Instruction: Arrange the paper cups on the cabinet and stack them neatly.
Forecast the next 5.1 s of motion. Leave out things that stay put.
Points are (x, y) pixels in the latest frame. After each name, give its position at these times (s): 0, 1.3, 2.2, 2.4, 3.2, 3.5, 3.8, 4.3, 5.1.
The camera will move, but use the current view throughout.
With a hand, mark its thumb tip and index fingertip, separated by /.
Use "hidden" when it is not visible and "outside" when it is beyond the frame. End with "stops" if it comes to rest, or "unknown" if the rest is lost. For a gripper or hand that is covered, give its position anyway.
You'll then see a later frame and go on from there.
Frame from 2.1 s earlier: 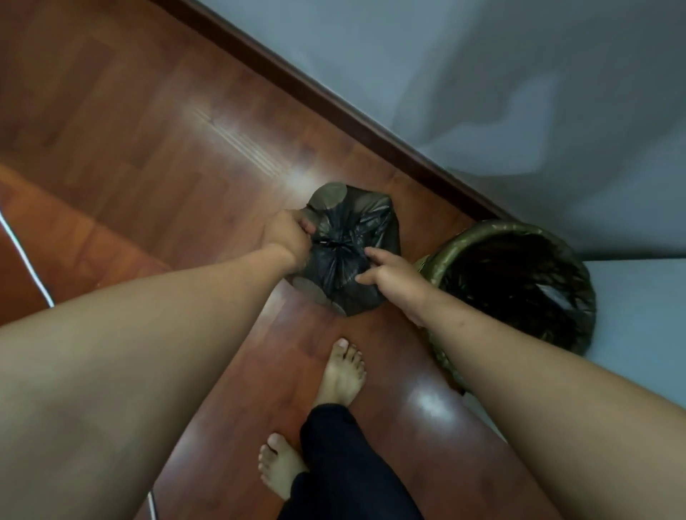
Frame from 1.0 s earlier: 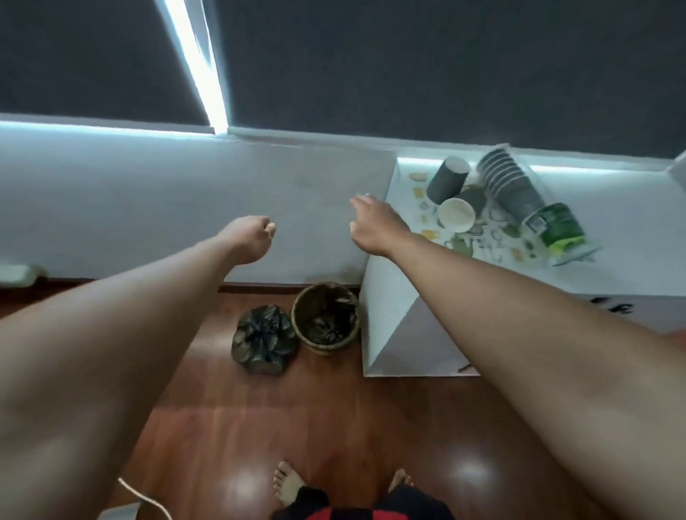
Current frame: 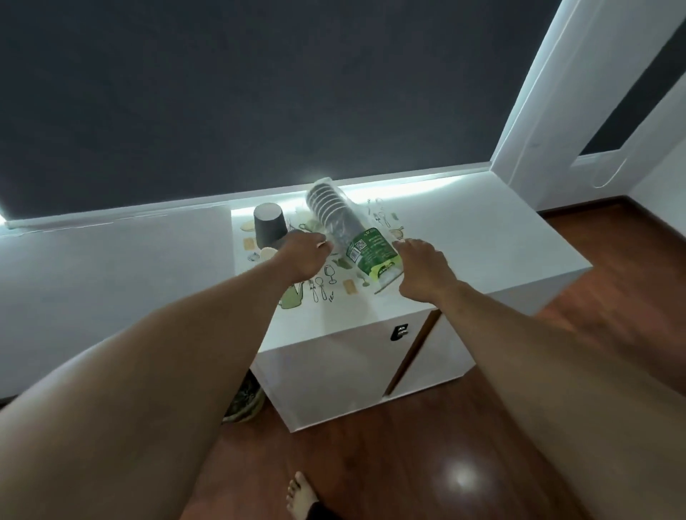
stack of gray paper cups: (336, 215) (383, 210) (409, 217) (415, 218) (448, 208) (478, 211) (512, 217) (460, 215) (317, 140)
clear plastic packaging bag with green label: (355, 236) (408, 219) (412, 221) (413, 222) (399, 203) (393, 201) (398, 194) (416, 190) (416, 190)
left hand: (330, 242)/(322, 255) (356, 197)/(334, 193) unknown
right hand: (403, 286)/(394, 247) (446, 236)/(440, 236) unknown

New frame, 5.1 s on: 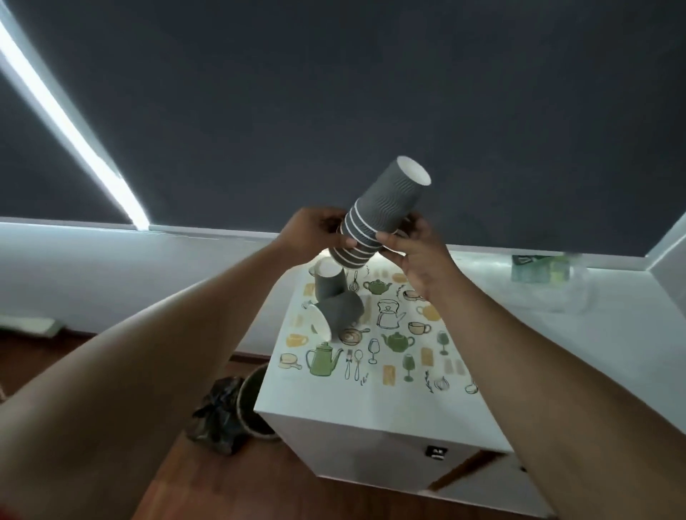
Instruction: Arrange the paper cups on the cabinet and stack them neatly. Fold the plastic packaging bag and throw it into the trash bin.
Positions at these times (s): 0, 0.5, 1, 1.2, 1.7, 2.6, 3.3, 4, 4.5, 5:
stack of gray paper cups: (378, 212) (327, 227) (325, 258) (325, 261) (325, 269) stops
clear plastic packaging bag with green label: (521, 279) (521, 279) (521, 279) (521, 279) (521, 279) (521, 279) (521, 279) (521, 279) (521, 279) (505, 275)
single gray paper cup: (337, 315) (337, 315) (337, 315) (337, 315) (333, 325) (370, 222) (315, 218) (320, 233) stops
left hand: (357, 246)/(352, 221) (319, 264)/(317, 246) (319, 285)/(314, 275) (318, 288)/(314, 274) (333, 303)/(324, 315) (366, 227)/(359, 218) (308, 237)/(306, 209) (322, 293)/(311, 299) (436, 264)/(422, 298) (441, 260)/(437, 255)
right hand: (373, 239)/(386, 210) (325, 249)/(335, 212) (326, 279)/(336, 243) (325, 280)/(338, 246) (345, 299)/(356, 313) (382, 208)/(380, 213) (320, 239)/(330, 198) (367, 277)/(377, 252) (555, 312)/(558, 294) (576, 289)/(572, 302)

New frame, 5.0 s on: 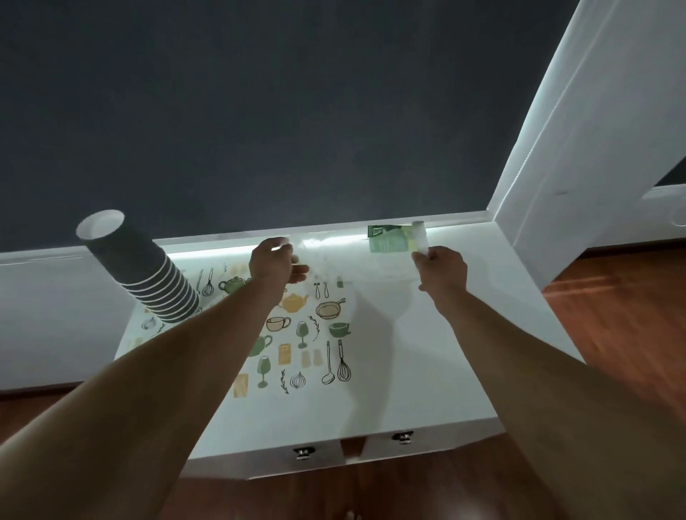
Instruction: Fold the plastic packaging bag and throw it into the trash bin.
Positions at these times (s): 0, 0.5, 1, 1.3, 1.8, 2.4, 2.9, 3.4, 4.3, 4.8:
clear plastic packaging bag with green label: (356, 253) (342, 270) (314, 321) (305, 350) (295, 325) (287, 338) (300, 326) (232, 356) outside (19, 376)
left hand: (288, 248)/(287, 243) (265, 243)/(259, 271) (278, 311)/(283, 316) (276, 319)/(279, 320) (258, 332)/(273, 313) (263, 324)/(253, 287) (260, 339)/(274, 321) (188, 362)/(191, 367) outside outside
right hand: (419, 256)/(418, 269) (405, 299)/(403, 299) (364, 311)/(382, 323) (315, 324)/(324, 328) (326, 326)/(314, 320) (300, 333)/(302, 332) (328, 323)/(325, 309) (282, 330)/(268, 345) outside/(13, 375) (61, 354)/(66, 350)

